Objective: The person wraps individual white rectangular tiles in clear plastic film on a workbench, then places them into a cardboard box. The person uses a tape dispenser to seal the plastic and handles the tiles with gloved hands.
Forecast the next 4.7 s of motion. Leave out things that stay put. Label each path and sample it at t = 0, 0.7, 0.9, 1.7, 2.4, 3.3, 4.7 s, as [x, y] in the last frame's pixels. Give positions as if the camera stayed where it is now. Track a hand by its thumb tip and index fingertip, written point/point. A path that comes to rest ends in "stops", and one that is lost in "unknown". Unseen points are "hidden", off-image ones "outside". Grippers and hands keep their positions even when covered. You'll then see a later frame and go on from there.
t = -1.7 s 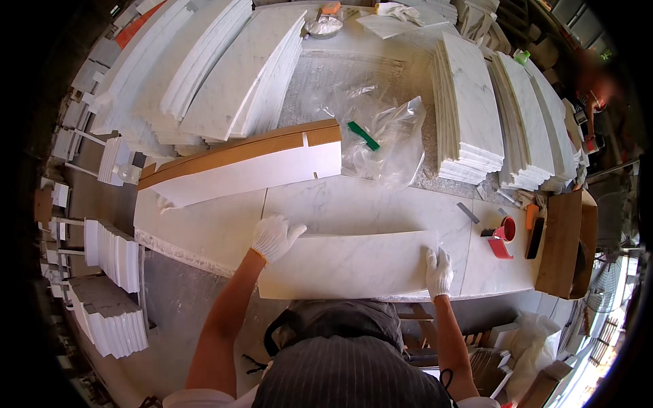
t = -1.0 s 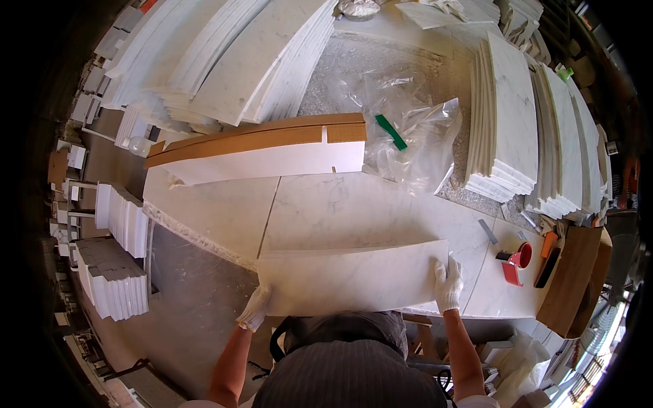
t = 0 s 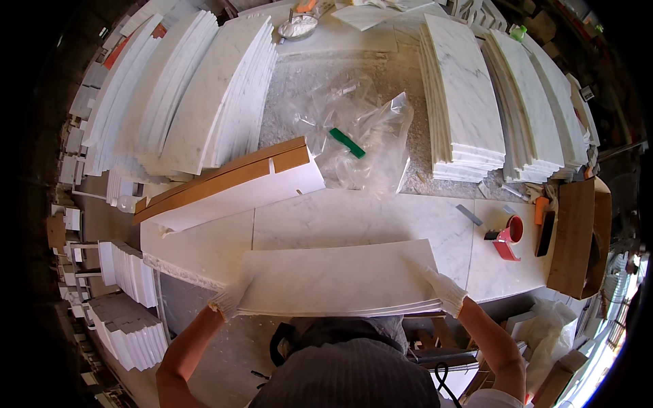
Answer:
stack of white marble tiles: [339, 278] [339, 278] [346, 266] [348, 264] [350, 264] [348, 262] [345, 251]
left hand: [251, 270]/[263, 276] [247, 246]/[248, 237] [248, 239]/[255, 231] [242, 230]/[246, 210] [240, 228]/[252, 214] [239, 230]/[257, 220] [208, 194]/[207, 177]
right hand: [423, 268]/[414, 275] [445, 262]/[432, 271] [455, 253]/[436, 266] [471, 259]/[467, 237] [483, 262]/[465, 237] [467, 250]/[451, 233] [438, 243]/[435, 241]

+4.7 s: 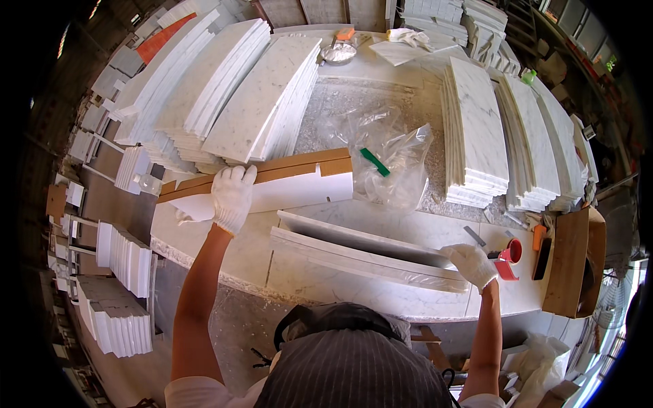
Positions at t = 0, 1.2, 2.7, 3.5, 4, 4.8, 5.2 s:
stack of white marble tiles: [365, 255] [353, 262] [294, 249] [310, 251] [368, 257] [364, 261] [360, 266]
long white cardboard box: [260, 184] [365, 168] [364, 195] [377, 193] [436, 192] [368, 265] [365, 278]
left hand: [248, 183]/[250, 167] [299, 63]/[352, 56] [404, 175]/[419, 170] [290, 255]/[287, 225] [291, 254]/[291, 232] [278, 252]/[277, 237] [276, 253]/[274, 240]
right hand: [449, 252]/[446, 252] [416, 282]/[429, 256] [430, 265]/[434, 258] [453, 259]/[451, 250] [537, 255]/[536, 231] [491, 289]/[483, 267] [488, 294]/[477, 273]

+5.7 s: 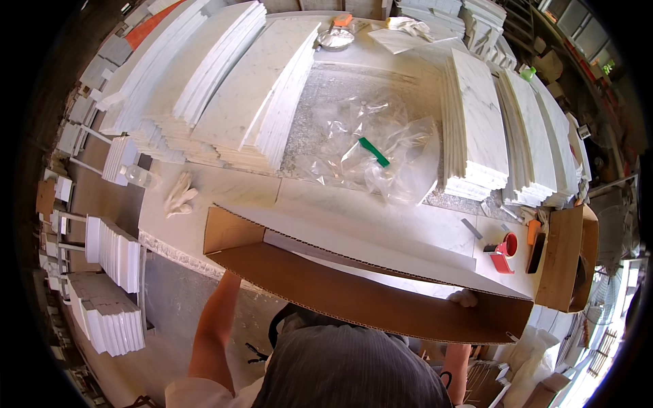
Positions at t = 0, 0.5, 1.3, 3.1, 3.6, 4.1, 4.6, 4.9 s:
stack of white marble tiles: [352, 261] [382, 263] [370, 256] stops
long white cardboard box: [362, 275] [371, 267] [365, 260] hidden [363, 260] [363, 259] [365, 255] [371, 256]
left hand: [264, 245]/[263, 233] [255, 243]/[254, 234] [254, 240]/[254, 234] [273, 330]/[274, 335] [273, 332]/[274, 337] [270, 331]/[270, 335] [271, 226]/[255, 215] [278, 237]/[272, 223]
right hand: [490, 292]/[476, 271] [499, 286]/[482, 265] [488, 276]/[491, 254] unknown

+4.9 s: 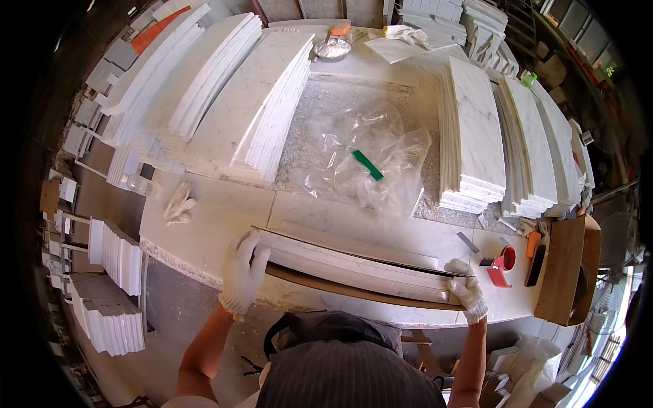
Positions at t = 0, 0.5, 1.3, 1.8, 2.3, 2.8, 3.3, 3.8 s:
long white cardboard box: [357, 271] [364, 274] [361, 270] [364, 270] [359, 270] [356, 270] [371, 272] [374, 271]
left hand: [265, 251]/[259, 237] [295, 237]/[290, 236] [332, 241]/[330, 234] [285, 224]/[278, 207] [289, 230]/[275, 215] [346, 299]/[349, 246] [335, 295]/[343, 245] [338, 293]/[346, 245]
right hand: [450, 283]/[452, 264] [451, 283]/[448, 274] [330, 289]/[354, 257] [428, 312]/[446, 272] [420, 307]/[435, 267] [417, 307]/[442, 268] [454, 290]/[476, 261] [497, 275]/[504, 261]

